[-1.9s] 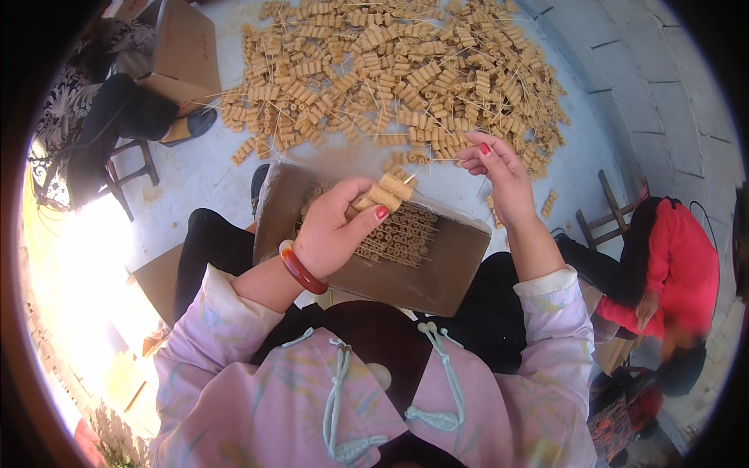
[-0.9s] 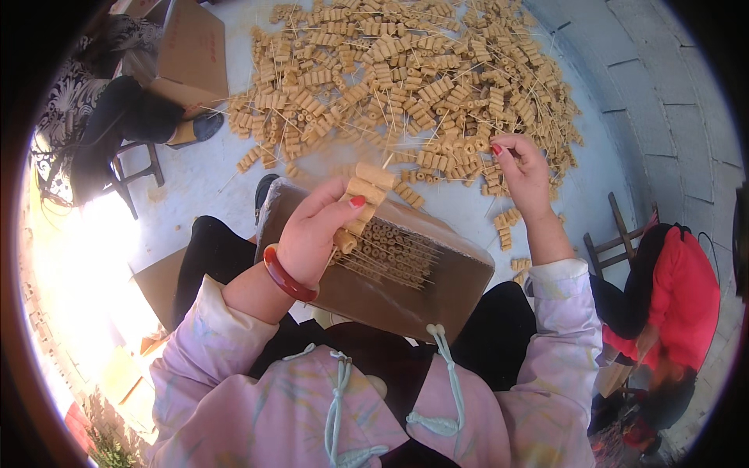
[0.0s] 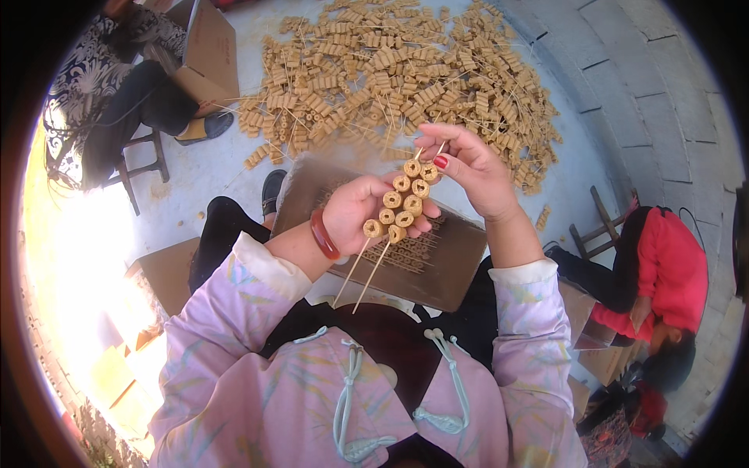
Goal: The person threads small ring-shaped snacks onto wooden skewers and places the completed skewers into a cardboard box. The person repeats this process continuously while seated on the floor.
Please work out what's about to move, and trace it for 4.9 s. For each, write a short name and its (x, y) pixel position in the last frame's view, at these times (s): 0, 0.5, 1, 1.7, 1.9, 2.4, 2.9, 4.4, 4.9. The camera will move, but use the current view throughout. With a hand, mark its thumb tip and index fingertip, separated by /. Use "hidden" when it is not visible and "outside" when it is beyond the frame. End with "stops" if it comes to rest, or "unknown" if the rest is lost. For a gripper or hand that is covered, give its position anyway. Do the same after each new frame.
bunch of ring snack skewers: (393, 200) (379, 175) (365, 162) (370, 163) (372, 164) (381, 173) (370, 166) (385, 191) (363, 159)
ring snack skewer: hidden hidden hidden (447, 124) (457, 151) (443, 141) (394, 158) hidden hidden
left hand: (387, 186)/(429, 176) (365, 160)/(382, 146) (359, 145)/(366, 136) (363, 152)/(366, 144) (367, 153)/(371, 144) (361, 156)/(393, 144) (355, 142)/(398, 138) (366, 171)/(395, 169) (338, 143)/(374, 140)
right hand: (439, 156)/(430, 142) (378, 190)/(397, 144) (460, 146)/(459, 140) (476, 125)/(470, 124) (478, 146)/(472, 146) (441, 233)/(427, 238) (397, 252)/(384, 257) (397, 217)/(408, 204) (431, 160)/(424, 152)

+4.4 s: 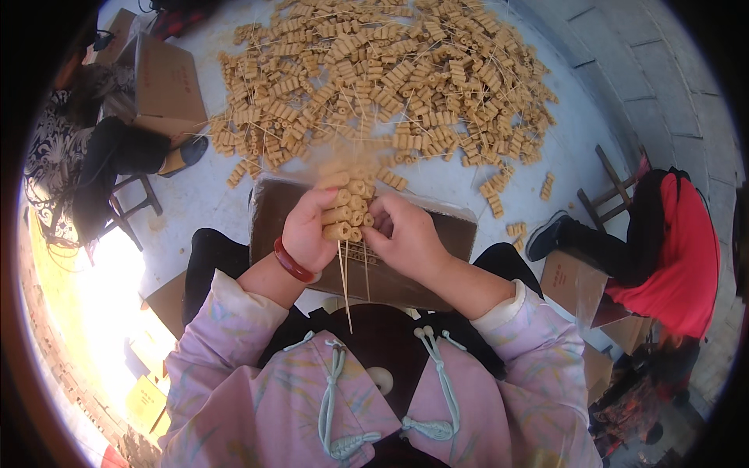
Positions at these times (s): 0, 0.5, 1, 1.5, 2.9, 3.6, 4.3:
bunch of ring snack skewers: (348, 204) (314, 177) (311, 171) (339, 197) (318, 165) (315, 166) (284, 173)
ring snack skewer: hidden (405, 135) (423, 140) (405, 213) hidden hidden hidden
ring snack skewer: hidden hidden hidden hidden (437, 140) (453, 96) (372, 137)
left hand: (322, 188)/(356, 175) (284, 167)/(324, 152) (283, 160)/(322, 141) (304, 179)/(368, 159) (281, 159)/(324, 134) (286, 164)/(322, 124) (238, 187)/(289, 120)
right hand: (366, 229)/(375, 213) (413, 145)/(404, 137) (435, 150)/(427, 135) (433, 223)/(412, 191) (468, 139)/(474, 139) (502, 171)/(486, 176) (415, 239)/(397, 244)

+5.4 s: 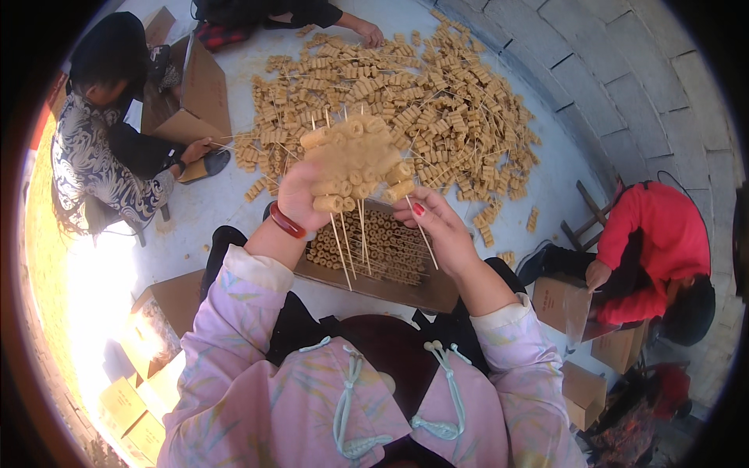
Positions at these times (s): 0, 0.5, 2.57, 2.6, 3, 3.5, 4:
bunch of ring snack skewers: (348, 164) (373, 186) (376, 181) (376, 181) (381, 181) (378, 172) (367, 174)
ring snack skewer: (396, 173) (414, 191) hidden hidden hidden hidden hidden
left hand: (317, 164)/(354, 138) (347, 185)/(382, 165) (344, 178)/(385, 159) (344, 178)/(385, 159) (357, 178)/(392, 165) (362, 178)/(391, 154) (350, 185)/(379, 155)
right hand: (415, 207)/(403, 192) (404, 204)/(405, 186) (409, 193)/(420, 161) (407, 194)/(419, 160) (386, 210)/(423, 165) (364, 210)/(415, 151) (359, 211)/(400, 155)

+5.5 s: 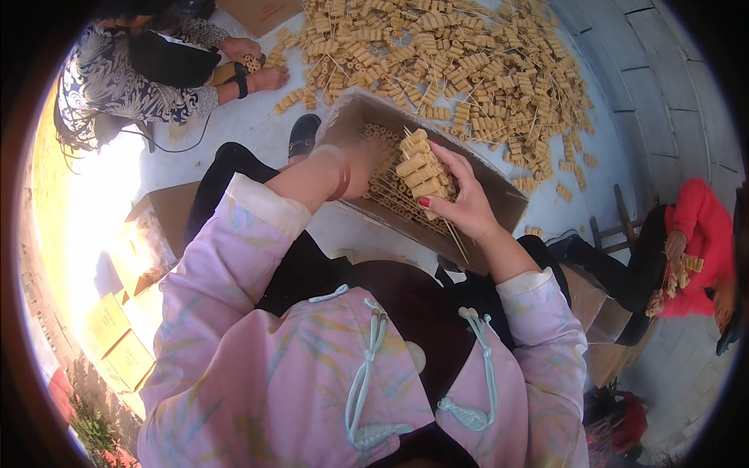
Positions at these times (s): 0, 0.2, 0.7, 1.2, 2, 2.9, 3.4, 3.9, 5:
bunch of ring snack skewers: (424, 172) (401, 167) (376, 147) (373, 145) hidden hidden hidden hidden hidden
left hand: (367, 182)/(365, 176) (365, 196)/(356, 195) (370, 209)/(367, 206) (370, 189)/(366, 180) (369, 181)/(373, 170) (371, 162)/(383, 140) (375, 163)/(378, 139) (370, 157)/(372, 145) (377, 161)/(376, 151)
right hand: (422, 204)/(430, 146) (402, 190)/(405, 143) (388, 159)/(374, 136) (384, 162)/(372, 138) (388, 172)/(389, 139) (398, 173)/(402, 147) (406, 171)/(402, 156) (403, 160)/(398, 153) (392, 175)/(394, 162)

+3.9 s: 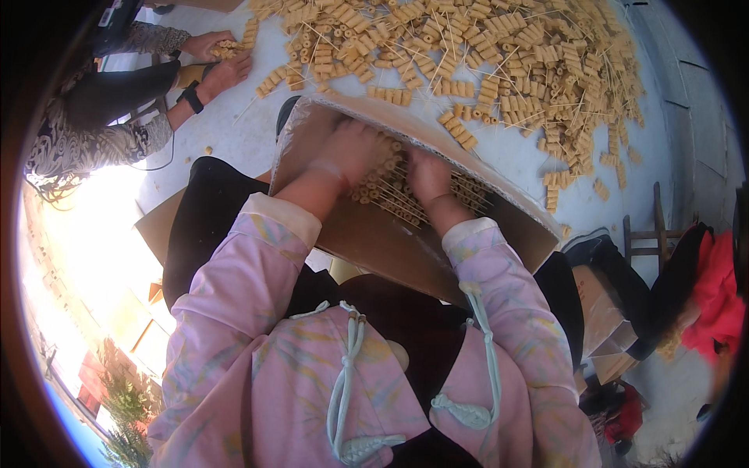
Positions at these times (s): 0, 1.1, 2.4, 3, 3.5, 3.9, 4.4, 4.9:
left hand: (366, 156)/(369, 138) (376, 157)/(376, 143) (364, 156)/(380, 137) (373, 176)/(381, 164) (342, 161)/(355, 123) (353, 147)/(385, 107) (319, 130)/(350, 74) (335, 119)/(364, 61)
right hand: (412, 150)/(405, 141) (396, 173)/(399, 156) (402, 172)/(400, 136) (389, 191)/(377, 171) (392, 205)/(379, 192) (390, 207)/(377, 196) (399, 161)/(395, 133) (382, 160)/(374, 134)

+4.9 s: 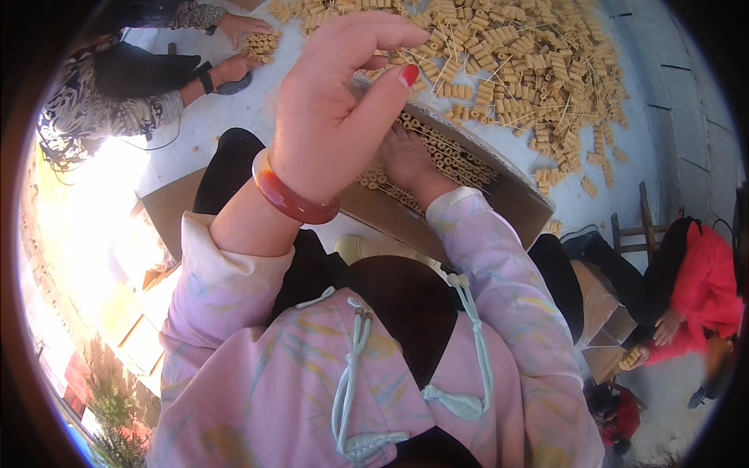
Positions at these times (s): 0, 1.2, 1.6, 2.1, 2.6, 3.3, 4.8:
left hand: (398, 69)/(424, 34) (391, 166)/(396, 138) (405, 189)/(415, 160) (404, 195)/(414, 165) (403, 213)/(417, 183) (406, 213)/(415, 185) (402, 214)/(412, 187)
right hand: (389, 152)/(382, 129) (527, 231)/(549, 250) (476, 268)/(490, 266) (473, 259)/(486, 261) (471, 254)/(482, 255) (469, 259)/(477, 251) (586, 215)/(627, 188)

